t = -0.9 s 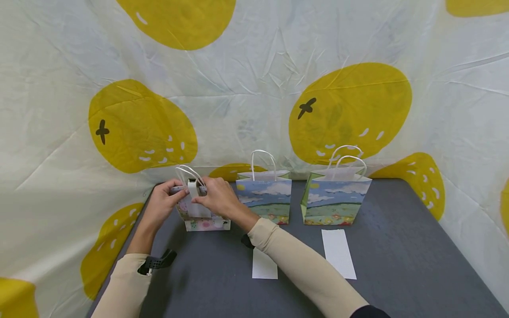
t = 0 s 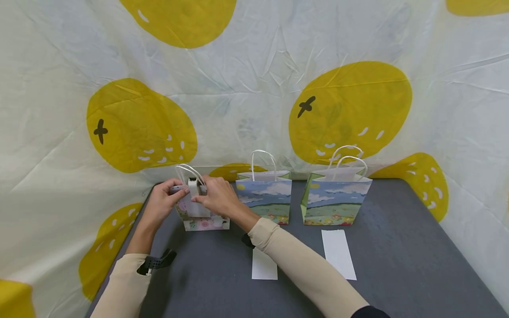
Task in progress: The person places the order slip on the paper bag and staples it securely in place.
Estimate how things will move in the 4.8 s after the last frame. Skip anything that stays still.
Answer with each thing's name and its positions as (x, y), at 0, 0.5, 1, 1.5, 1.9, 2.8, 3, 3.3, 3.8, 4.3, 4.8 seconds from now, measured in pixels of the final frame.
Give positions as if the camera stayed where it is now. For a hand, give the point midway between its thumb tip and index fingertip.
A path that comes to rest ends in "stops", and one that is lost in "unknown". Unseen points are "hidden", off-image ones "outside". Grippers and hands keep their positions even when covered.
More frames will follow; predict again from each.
small white stapler: (194, 188) (191, 184) (194, 178) (200, 177) (205, 176) (220, 179) (225, 181) (233, 184) (248, 192) (266, 195) (284, 199)
left hand: (192, 190) (191, 189) (191, 190) (191, 190) (191, 189) (190, 189) (190, 189) (190, 189) (189, 189) (186, 186) (178, 187)
right hand: (199, 193) (195, 187) (191, 176) (199, 182) (207, 180) (220, 183) (225, 185) (233, 188) (248, 198) (265, 201) (284, 204)

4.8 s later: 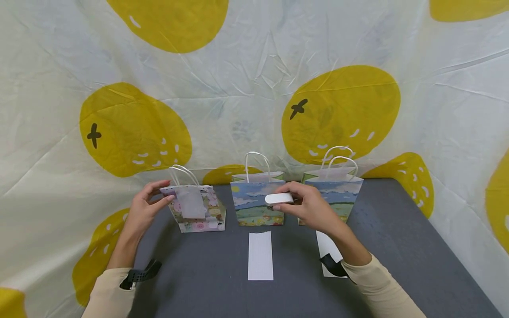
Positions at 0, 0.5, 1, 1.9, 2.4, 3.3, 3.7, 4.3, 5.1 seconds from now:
small white stapler: (279, 199) (296, 206) (315, 211) (342, 219) (348, 223) (355, 233) stops
left hand: (174, 189) (165, 198) (163, 205) (184, 219) (198, 224) (223, 232) (228, 234) (235, 233) (239, 232)
right hand: (279, 204) (296, 210) (315, 213) (345, 221) (353, 225) (363, 232) (365, 232) (358, 224) (333, 217)

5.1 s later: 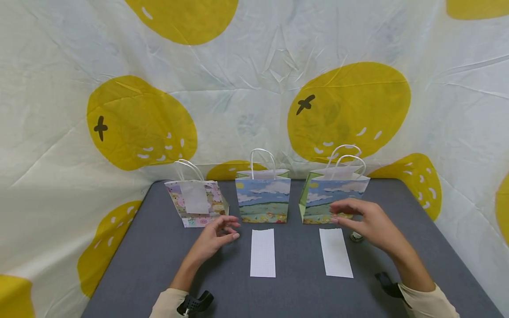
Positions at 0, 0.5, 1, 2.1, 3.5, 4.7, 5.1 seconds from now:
white paper order slip: (263, 253) (263, 253) (263, 253) (263, 253) (266, 254) (264, 216) (266, 209)
left hand: (242, 228) (246, 229) (249, 230) (257, 231) (261, 236) (258, 199) (259, 193)
right hand: (338, 216) (322, 206) (307, 194) (286, 174) (279, 178) (277, 182) (275, 183)

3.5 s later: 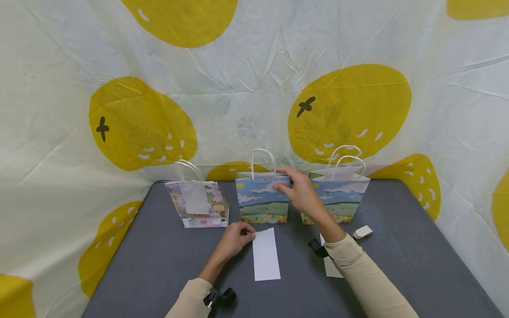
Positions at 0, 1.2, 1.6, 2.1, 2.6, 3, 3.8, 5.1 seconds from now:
white paper order slip: (266, 254) (264, 217) (265, 209) (264, 205) (262, 202) (262, 195) stops
left hand: (261, 236) (258, 200) (259, 194) (258, 190) (258, 185) (256, 181) (261, 180) (263, 180)

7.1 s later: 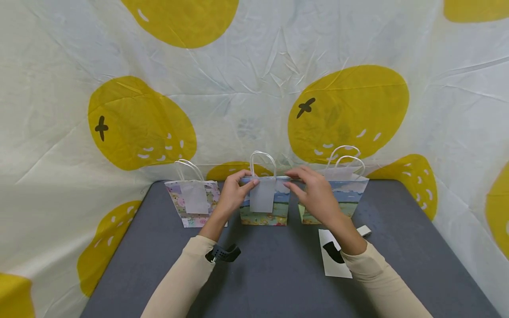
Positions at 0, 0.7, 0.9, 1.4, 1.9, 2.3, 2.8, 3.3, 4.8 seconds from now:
small white stapler: (363, 232) (363, 232) (363, 232) (363, 232) (363, 232) (360, 233) (359, 234) (359, 234) (352, 225)
right hand: (290, 182) (316, 203) (322, 209) (338, 219) (354, 229) (360, 235) (364, 236) (365, 236) (360, 228)

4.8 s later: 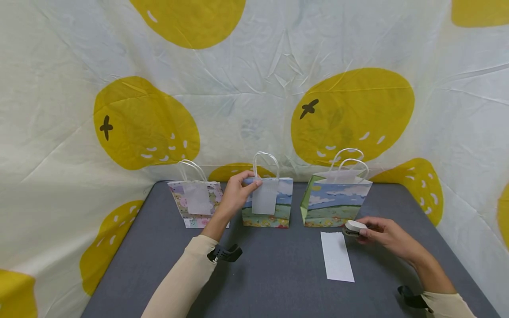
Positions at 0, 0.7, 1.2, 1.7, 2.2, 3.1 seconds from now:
small white stapler: (355, 228) (351, 226) (344, 224) (333, 213) (315, 192) (285, 153)
right hand: (363, 231) (356, 227) (349, 221) (337, 207) (320, 187) (289, 149)

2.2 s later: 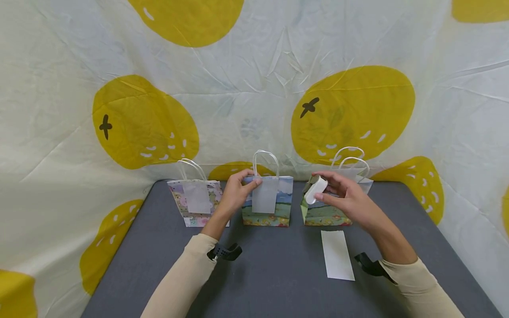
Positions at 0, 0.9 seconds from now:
small white stapler: (315, 191) (285, 152)
right hand: (320, 185) (289, 147)

